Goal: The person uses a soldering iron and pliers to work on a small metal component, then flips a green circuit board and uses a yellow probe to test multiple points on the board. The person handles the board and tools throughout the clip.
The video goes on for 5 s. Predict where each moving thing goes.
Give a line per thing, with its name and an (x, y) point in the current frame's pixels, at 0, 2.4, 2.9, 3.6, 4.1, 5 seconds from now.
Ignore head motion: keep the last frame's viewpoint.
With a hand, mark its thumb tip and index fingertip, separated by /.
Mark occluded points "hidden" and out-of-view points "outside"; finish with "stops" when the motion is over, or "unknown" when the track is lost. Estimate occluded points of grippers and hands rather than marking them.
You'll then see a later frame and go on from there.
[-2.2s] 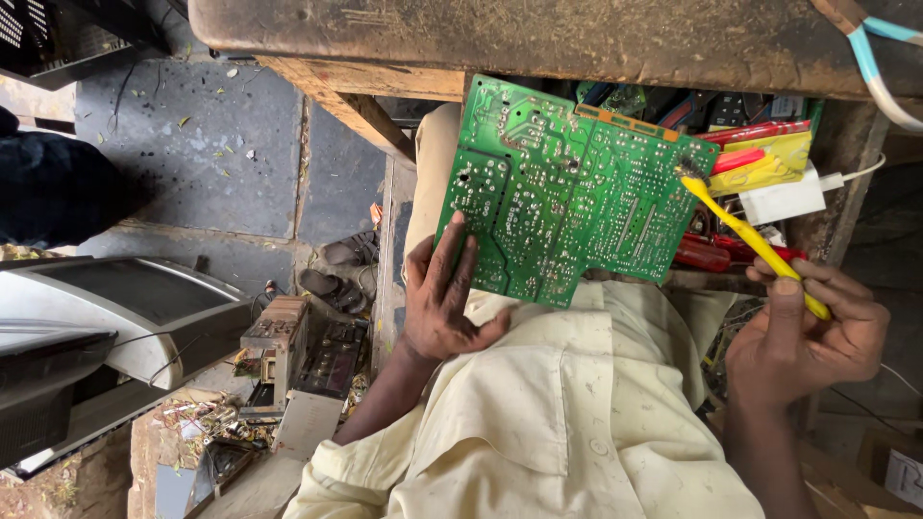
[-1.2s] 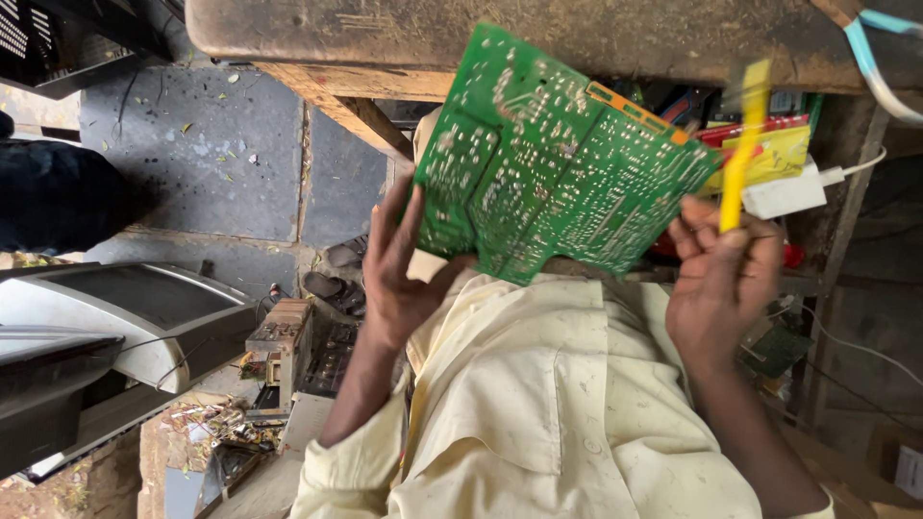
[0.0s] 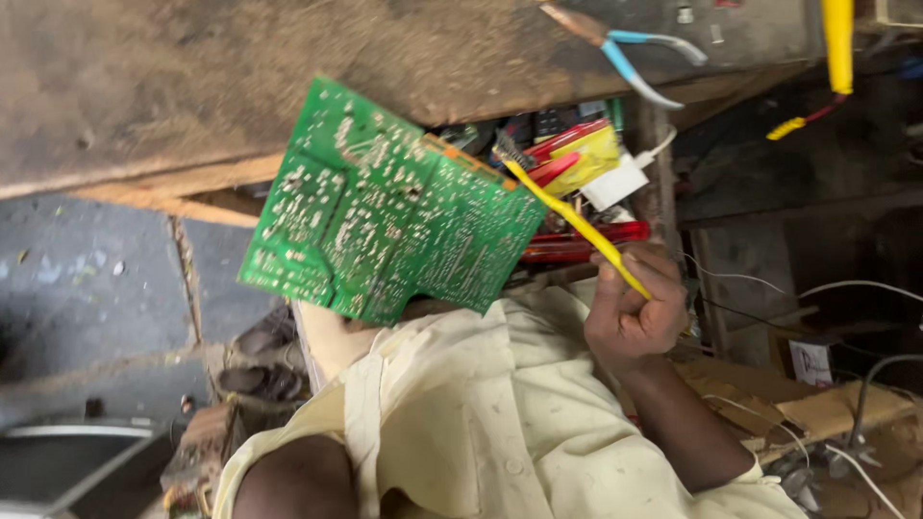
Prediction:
green circuit board: (392, 209) (392, 209) (392, 209) (392, 209) (392, 209) (408, 190)
yellow toothbrush: (574, 219) (626, 193) (347, 262) (539, 487) (483, 416) (287, 255)
yellow-handled soldering iron: (836, 22) (836, 22) (836, 22) hidden hidden (594, 205)
left hand: outside outside/(581, 410) (397, 282)/(402, 243) outside outside (311, 255)/(253, 219)
right hand: (610, 261)/(635, 255) (666, 248)/(686, 240) (643, 232)/(671, 205) unknown

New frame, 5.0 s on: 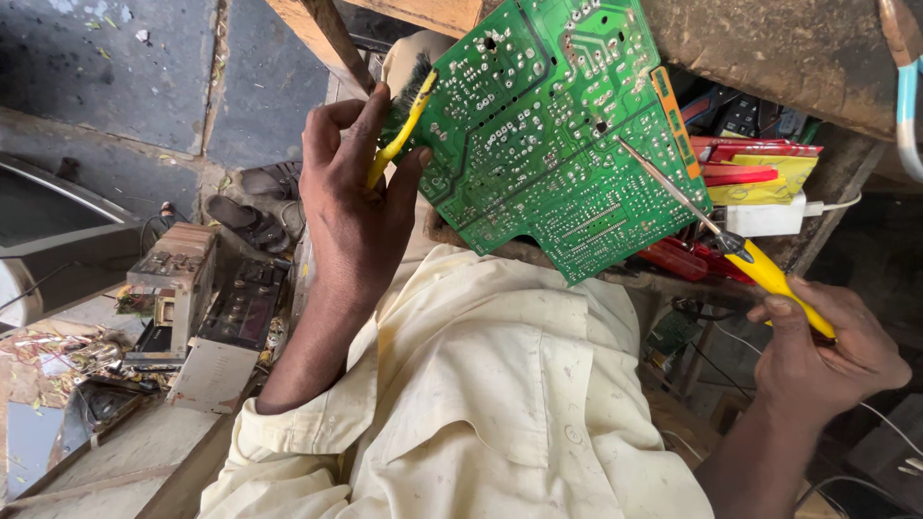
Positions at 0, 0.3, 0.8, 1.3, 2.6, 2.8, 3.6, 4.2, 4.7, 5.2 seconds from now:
green circuit board: (560, 137) (558, 138) (560, 138) (557, 137) (544, 133) stops
yellow toothbrush: (395, 144) (394, 146) (395, 146) (394, 143) (379, 147) (374, 146) (371, 142) (409, 122) (560, 153) (573, 158)
yellow-handled soldering iron: (738, 252) (737, 249) (741, 254) (736, 251) (711, 249) (714, 245) stops
left hand: (418, 155)/(380, 85) (416, 154)/(385, 88) (417, 154)/(386, 88) (419, 155)/(386, 87) (412, 152)/(383, 101) (412, 153)/(382, 104) (417, 145)/(374, 98) (414, 174)/(378, 113) (543, 216)/(546, 145) (531, 230)/(563, 153)
right hand: (774, 288)/(791, 284) (779, 294)/(793, 286) (784, 293)/(795, 289) (775, 297)/(788, 292) (743, 301)/(762, 280) (748, 291)/(768, 271) (763, 290)/(774, 278) (762, 284)/(776, 272) (753, 286)/(766, 277) (751, 284)/(762, 274)

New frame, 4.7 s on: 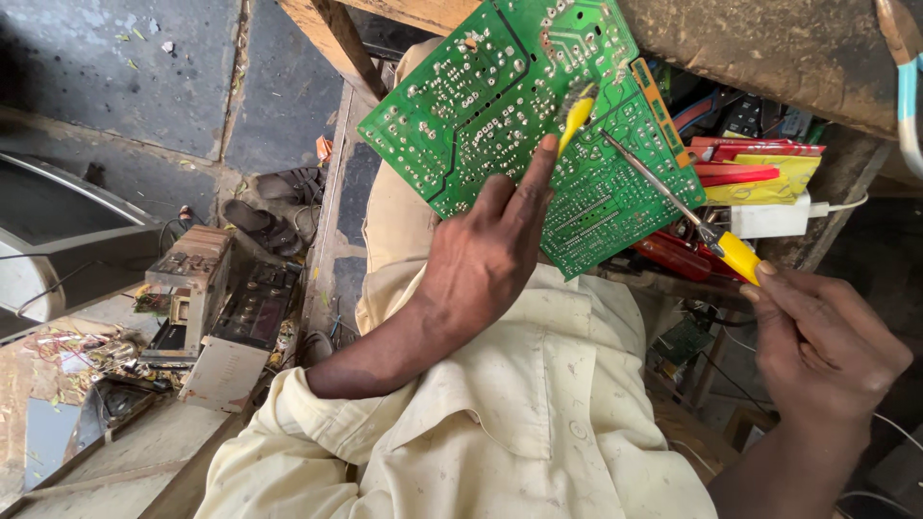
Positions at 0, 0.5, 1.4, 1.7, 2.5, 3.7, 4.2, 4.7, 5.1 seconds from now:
yellow toothbrush: (560, 148) (574, 156) (594, 292) (488, 105) (430, 66) (530, 128) (580, 164) (579, 164) (441, 91)
yellow-handled soldering iron: (718, 239) (714, 241) (784, 253) (721, 250) (667, 269) (664, 263) (678, 263) (779, 280) (697, 267)
left hand: (543, 212)/(544, 140) (533, 228)/(563, 151) (575, 279)/(604, 229) (491, 168)/(472, 98) (441, 115)/(408, 49) (516, 188)/(517, 122) (546, 239)/(566, 164) (538, 244)/(574, 190) (469, 144)/(416, 64)
right hand: (756, 285)/(768, 275) (753, 282)/(764, 271) (810, 311)/(828, 302) (750, 298)/(772, 288) (683, 317)/(707, 301) (677, 313)/(700, 295) (709, 317)/(726, 308) (798, 344)/(816, 337) (729, 317)/(743, 307)

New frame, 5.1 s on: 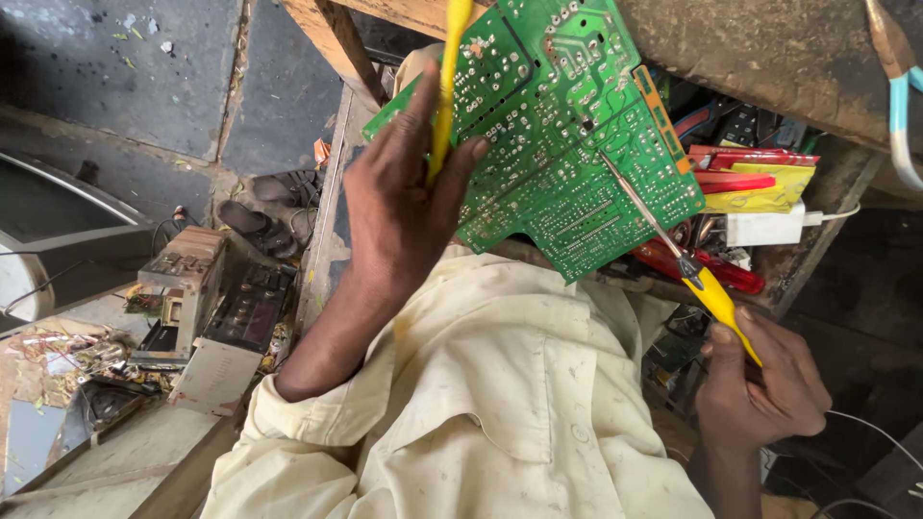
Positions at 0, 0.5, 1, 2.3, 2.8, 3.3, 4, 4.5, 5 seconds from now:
yellow toothbrush: (446, 94) (401, 84) (401, 84) (409, 86) (412, 88) (416, 91) (523, 142) (566, 171) (567, 198)
yellow-handled soldering iron: (694, 272) (689, 264) (697, 263) (714, 247) (712, 245) (702, 254) (705, 249) (698, 250) (698, 259)
left hand: (473, 147)/(422, 67) (433, 136)/(378, 59) (433, 135)/(379, 62) (440, 136)/(387, 63) (440, 135)/(391, 58) (441, 131)/(394, 67) (509, 197)/(508, 137) (527, 246)/(550, 173) (522, 256)/(540, 198)
right hand: (725, 323)/(739, 312) (711, 311)/(732, 305) (722, 309)/(742, 303) (765, 304)/(776, 277) (758, 294)/(769, 271) (749, 309)/(758, 290) (753, 296)/(760, 280) (743, 294)/(752, 280) (879, 358)/(898, 347)

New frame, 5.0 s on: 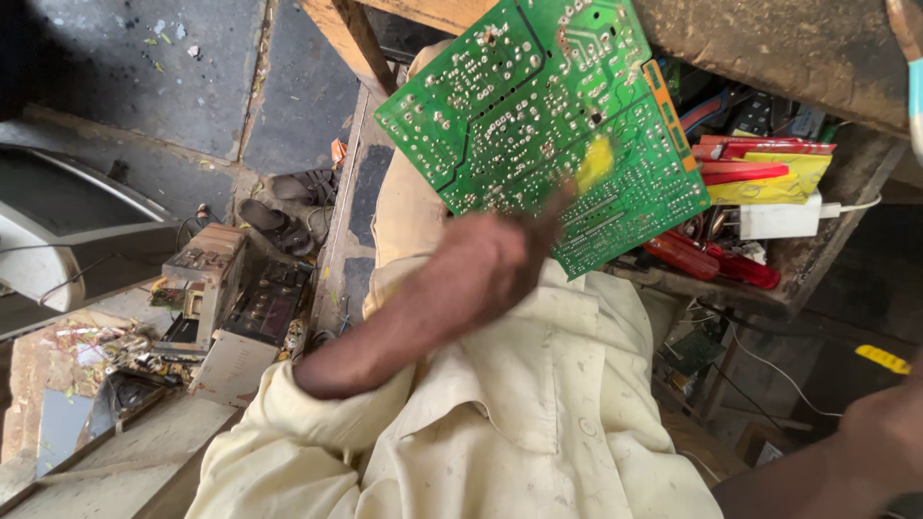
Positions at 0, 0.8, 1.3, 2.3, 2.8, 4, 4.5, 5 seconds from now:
yellow toothbrush: (574, 187) (470, 85) (428, 66) (473, 87) (575, 164) (450, 91) (452, 82) (448, 77)
yellow-handled soldering iron: (709, 250) (709, 264) (686, 276) (654, 281) (654, 279) (711, 288) (704, 286) (726, 286)
left hand: (529, 245)/(548, 188) (468, 145)/(452, 75) (447, 112)/(407, 48) (484, 145)/(457, 80) (527, 236)/(554, 163) (470, 140)/(429, 65) (466, 122)/(434, 55) (461, 116)/(432, 50)
right hand: (901, 354)/(922, 343) (736, 314)/(757, 301) (707, 322)/(727, 309) (665, 335)/(685, 312) (665, 332)/(684, 310) (743, 336)/(759, 327) (726, 335)/(747, 326) (754, 325)/(769, 316)

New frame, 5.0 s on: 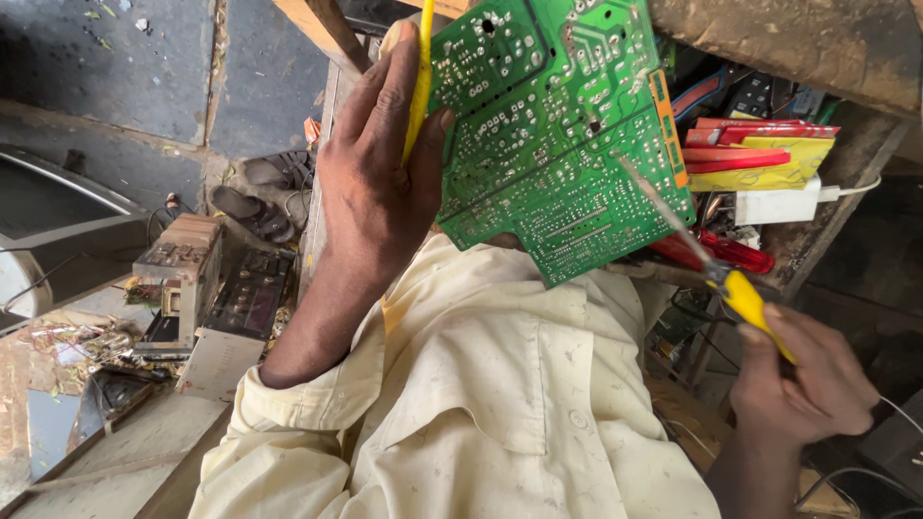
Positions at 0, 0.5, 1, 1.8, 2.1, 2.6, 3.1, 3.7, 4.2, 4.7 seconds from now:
yellow toothbrush: (423, 72) (424, 73) (427, 73) (433, 75) (433, 76) (437, 74) (442, 72) (442, 66) (550, 144) (577, 179)
yellow-handled soldering iron: (721, 277) (710, 276) (706, 272) (692, 276) (688, 277) (720, 259) (705, 264) (700, 261) stops
left hand: (440, 114)/(402, 42) (442, 115)/(406, 46) (444, 117)/(407, 47) (446, 117)/(415, 50) (445, 114)/(415, 46) (445, 115)/(415, 49) (449, 114)/(423, 50) (449, 110)/(425, 45) (533, 212)/(534, 145) (526, 249)/(558, 178)
right hand: (750, 316)/(765, 308) (736, 323)/(757, 314) (730, 315)/(753, 309) (725, 328)/(739, 315) (714, 335)/(733, 316) (760, 301)/(770, 290) (737, 314)/(748, 299) (733, 310)/(745, 296) (738, 308)/(745, 294) (732, 302)/(741, 289)

